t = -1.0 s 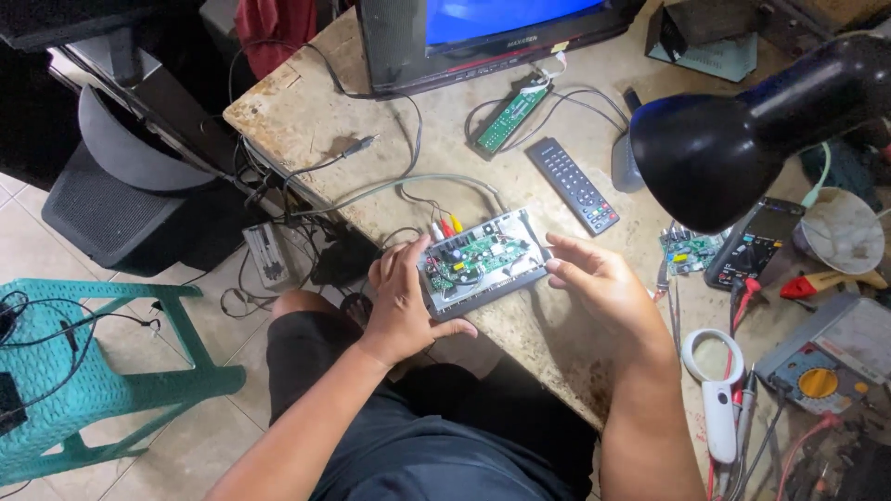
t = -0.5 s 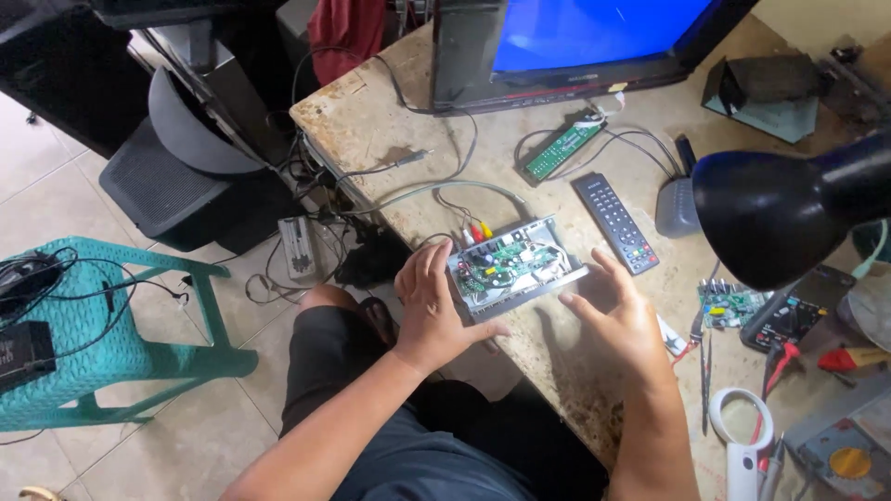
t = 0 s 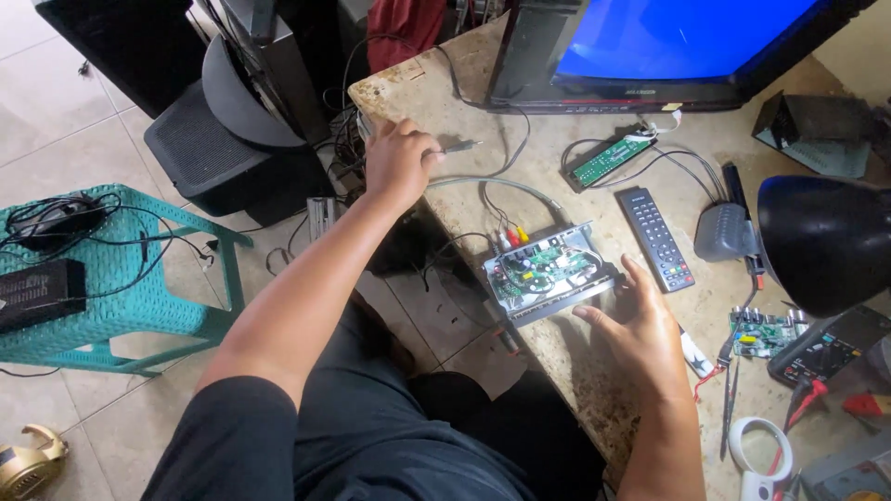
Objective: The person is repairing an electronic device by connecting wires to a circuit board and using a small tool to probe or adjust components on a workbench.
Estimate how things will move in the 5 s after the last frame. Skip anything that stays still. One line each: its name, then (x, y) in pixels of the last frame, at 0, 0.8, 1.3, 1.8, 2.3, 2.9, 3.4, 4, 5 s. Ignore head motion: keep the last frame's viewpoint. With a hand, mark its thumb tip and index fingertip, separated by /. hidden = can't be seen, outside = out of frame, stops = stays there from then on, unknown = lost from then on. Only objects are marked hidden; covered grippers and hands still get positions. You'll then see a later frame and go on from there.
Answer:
open set-top box with exposed circuit board: (547, 274) (552, 273) (545, 268) (525, 244) (515, 222) (508, 229) (508, 218) (505, 215) (504, 208)
black power cord with two-pin plug: (454, 146) (390, 212) (322, 198) (391, 21) (367, 181) (433, 223) (438, 209) (433, 209) (352, 182)
grey antenna cable: (480, 178) (480, 178) (439, 175) (483, 74) (455, 75) (432, 78) (413, 74) (440, 87) (454, 89)
left hand: (434, 156)/(434, 151) (378, 220)/(383, 223) (334, 189)/(329, 197) (407, 54)/(389, 60) (366, 186)/(355, 185) (464, 261)/(432, 212) (457, 248)/(443, 194) (452, 241)/(439, 194) (359, 192)/(355, 193)
right hand: (572, 309)/(623, 254) (572, 308)/(627, 254) (538, 320)/(609, 244) (517, 280)/(596, 238) (517, 258)/(591, 218) (501, 118)/(503, 104) (440, 46)/(426, 24) (483, 132)/(491, 132) (506, 148)/(510, 131)

